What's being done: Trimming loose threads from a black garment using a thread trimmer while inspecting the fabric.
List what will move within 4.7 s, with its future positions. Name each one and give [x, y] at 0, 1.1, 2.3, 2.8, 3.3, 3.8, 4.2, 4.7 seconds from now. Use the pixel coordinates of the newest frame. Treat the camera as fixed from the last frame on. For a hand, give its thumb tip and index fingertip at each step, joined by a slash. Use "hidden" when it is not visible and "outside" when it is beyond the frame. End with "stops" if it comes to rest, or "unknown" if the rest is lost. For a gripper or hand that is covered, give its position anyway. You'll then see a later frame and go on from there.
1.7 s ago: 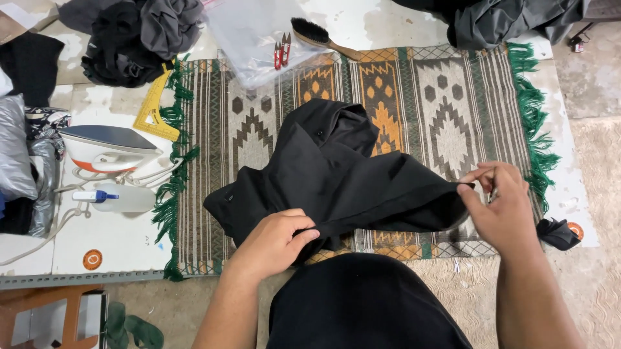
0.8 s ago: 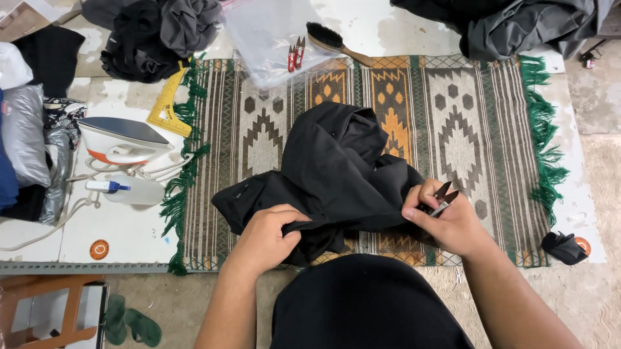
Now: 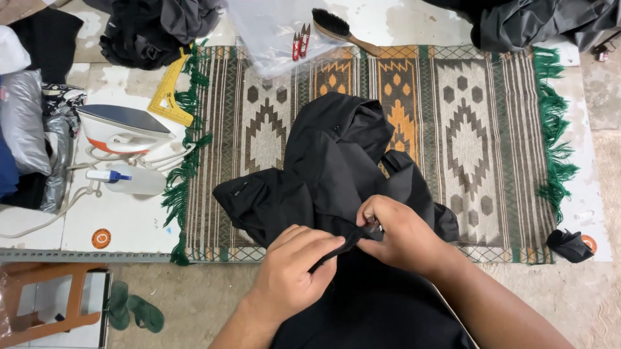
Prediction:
black garment: [332, 179] [327, 182] [325, 178] [322, 175] [318, 181] stops
black and silver thread trimmer: [373, 229] [409, 238] [452, 189] [391, 232] [389, 251] [402, 215] [391, 215] [395, 213]
left hand: [336, 253]/[341, 242] [352, 243]/[358, 246] [324, 196]/[312, 191] [334, 216]/[330, 205] [334, 228]/[329, 203] [337, 227]/[332, 203] [341, 238]/[329, 207] [331, 235]/[330, 214]
right hand: [362, 238]/[366, 227] [367, 230]/[401, 240] [422, 197]/[446, 198] [353, 235]/[387, 231] [349, 233]/[382, 248] [363, 218]/[392, 222] [351, 229]/[388, 226] [354, 222]/[384, 224]

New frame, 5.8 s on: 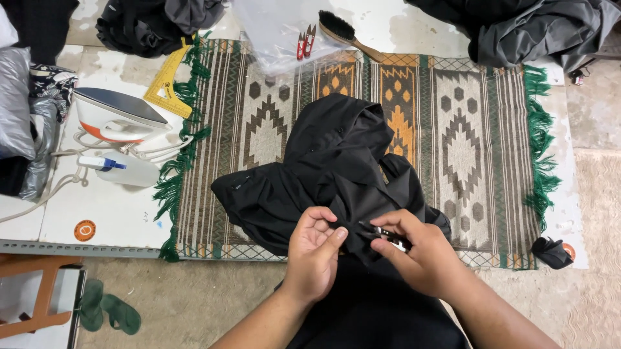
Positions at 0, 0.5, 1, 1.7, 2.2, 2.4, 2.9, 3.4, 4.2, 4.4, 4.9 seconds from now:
black and silver thread trimmer: [386, 236] [382, 240] [384, 240] [384, 240] [384, 239] [385, 241] [385, 240] [386, 241] [391, 240] [399, 232] [422, 223]
left hand: [343, 230]/[334, 222] [343, 233]/[335, 226] [344, 234]/[337, 226] [344, 234]/[337, 225] [343, 235]/[334, 229] [344, 237]/[338, 233] [348, 239]/[344, 236] [350, 240]/[347, 238] [350, 243]/[345, 239] [350, 244]/[345, 239] [340, 234]/[338, 228]
right hand: [376, 245]/[375, 224] [371, 246]/[372, 234] [369, 246]/[373, 233] [369, 245]/[369, 233] [370, 242]/[369, 231] [372, 246]/[371, 232] [371, 245]/[372, 233] [373, 248]/[373, 233] [381, 245]/[377, 230] [368, 249]/[365, 217] [403, 230]/[401, 235]

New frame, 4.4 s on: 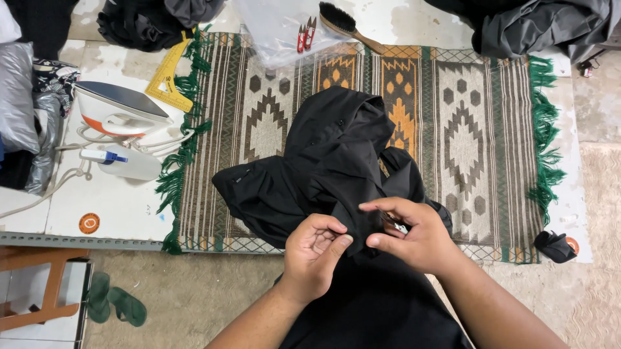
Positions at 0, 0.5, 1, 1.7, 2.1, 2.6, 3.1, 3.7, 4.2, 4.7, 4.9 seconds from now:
black and silver thread trimmer: [397, 226] [420, 216] [455, 239] [411, 230] [448, 202] [414, 220] [424, 214] [411, 217] [437, 204] [416, 180] [448, 163]
left hand: [348, 237]/[343, 233] [338, 228]/[336, 222] [319, 206]/[315, 189] [338, 206]/[337, 191] [341, 217]/[343, 214] [344, 205]/[348, 206] [330, 194]/[336, 198] [313, 179]/[317, 184] [298, 175]/[299, 176] [307, 181]/[320, 175] [297, 191]/[297, 171]
right hand: [366, 242]/[364, 211] [401, 224]/[399, 229] [430, 245]/[425, 250] [382, 221]/[382, 223] [419, 196]/[431, 195] [387, 221]/[417, 169] [410, 210]/[405, 180] [382, 235]/[408, 217] [402, 210]/[431, 205] [394, 189]/[412, 186] [424, 174]/[435, 171]

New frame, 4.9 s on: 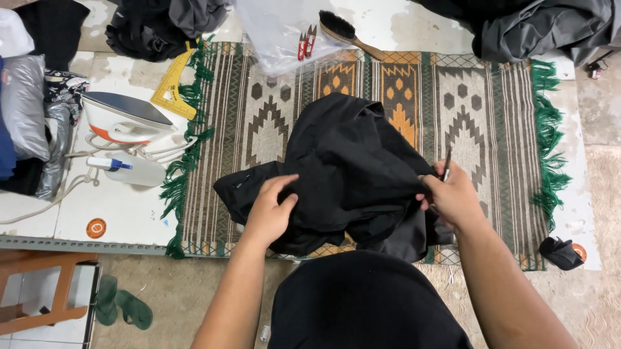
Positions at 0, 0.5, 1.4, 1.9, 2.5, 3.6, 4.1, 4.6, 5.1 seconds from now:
black and silver thread trimmer: [446, 168] [470, 182] [378, 202] [387, 212] [413, 205] [409, 241] [430, 222] [447, 230] [440, 242]
left hand: [295, 196]/[295, 177] [317, 201]/[314, 191] [329, 244]/[337, 231] [337, 232]/[341, 215] [331, 212]/[333, 215] [354, 238]/[368, 239] [342, 240]/[352, 223] [332, 264]/[324, 276] [374, 250]/[377, 253]
right hand: [422, 179]/[434, 177] [449, 169]/[460, 181] [373, 221]/[374, 200] [381, 234]/[393, 220] [390, 209]/[412, 214] [366, 245]/[406, 238] [395, 229]/[422, 226] [406, 240]/[438, 235] [399, 254]/[429, 247]

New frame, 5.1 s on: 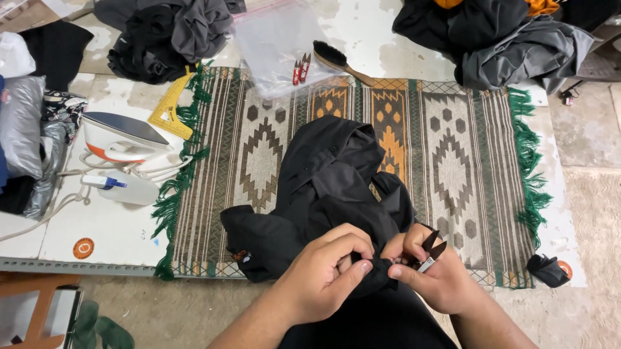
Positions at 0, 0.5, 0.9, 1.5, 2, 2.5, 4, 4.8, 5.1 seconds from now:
black and silver thread trimmer: [430, 255] [430, 266] [421, 264] [398, 280] [396, 283] [396, 286] [390, 279] [380, 276] [380, 276]
left hand: [367, 262]/[370, 265] [365, 273]/[365, 277] [353, 257]/[355, 279] [352, 255]/[348, 279] [357, 257]/[349, 283] [361, 262]/[348, 288] [354, 257]/[353, 279] stops
right hand: [391, 267]/[420, 260] [384, 276]/[422, 269] [375, 271]/[417, 266] [385, 289]/[388, 262] [382, 290]/[385, 263] [381, 291]/[386, 268] [379, 285]/[381, 262] stops

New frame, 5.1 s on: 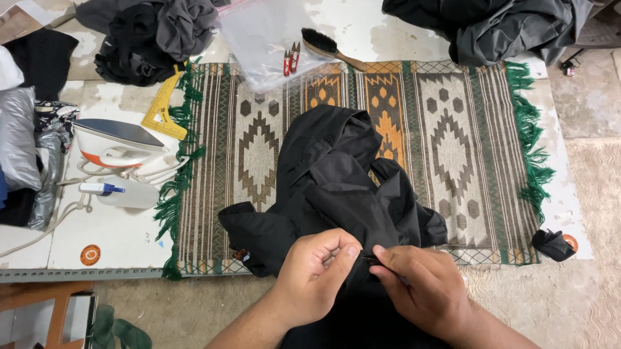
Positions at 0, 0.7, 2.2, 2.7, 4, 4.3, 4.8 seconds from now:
black garment: [327, 194] [329, 193] [331, 187] [322, 182] [328, 185] [331, 183] [333, 184]
black and silver thread trimmer: [380, 263] [389, 267] [444, 254] [417, 223] [468, 204] [477, 199] [463, 205]
left hand: [353, 247]/[355, 267] [358, 246]/[357, 268] [364, 226]/[359, 242] [386, 193]/[393, 202] [342, 263]/[347, 258] [365, 247]/[371, 224] [352, 239]/[355, 247]
right hand: [376, 271]/[379, 252] [377, 270]/[378, 253] [421, 262]/[422, 270] [390, 219]/[392, 220] [446, 200]/[443, 205] [456, 198]/[451, 199] [432, 189]/[444, 180]

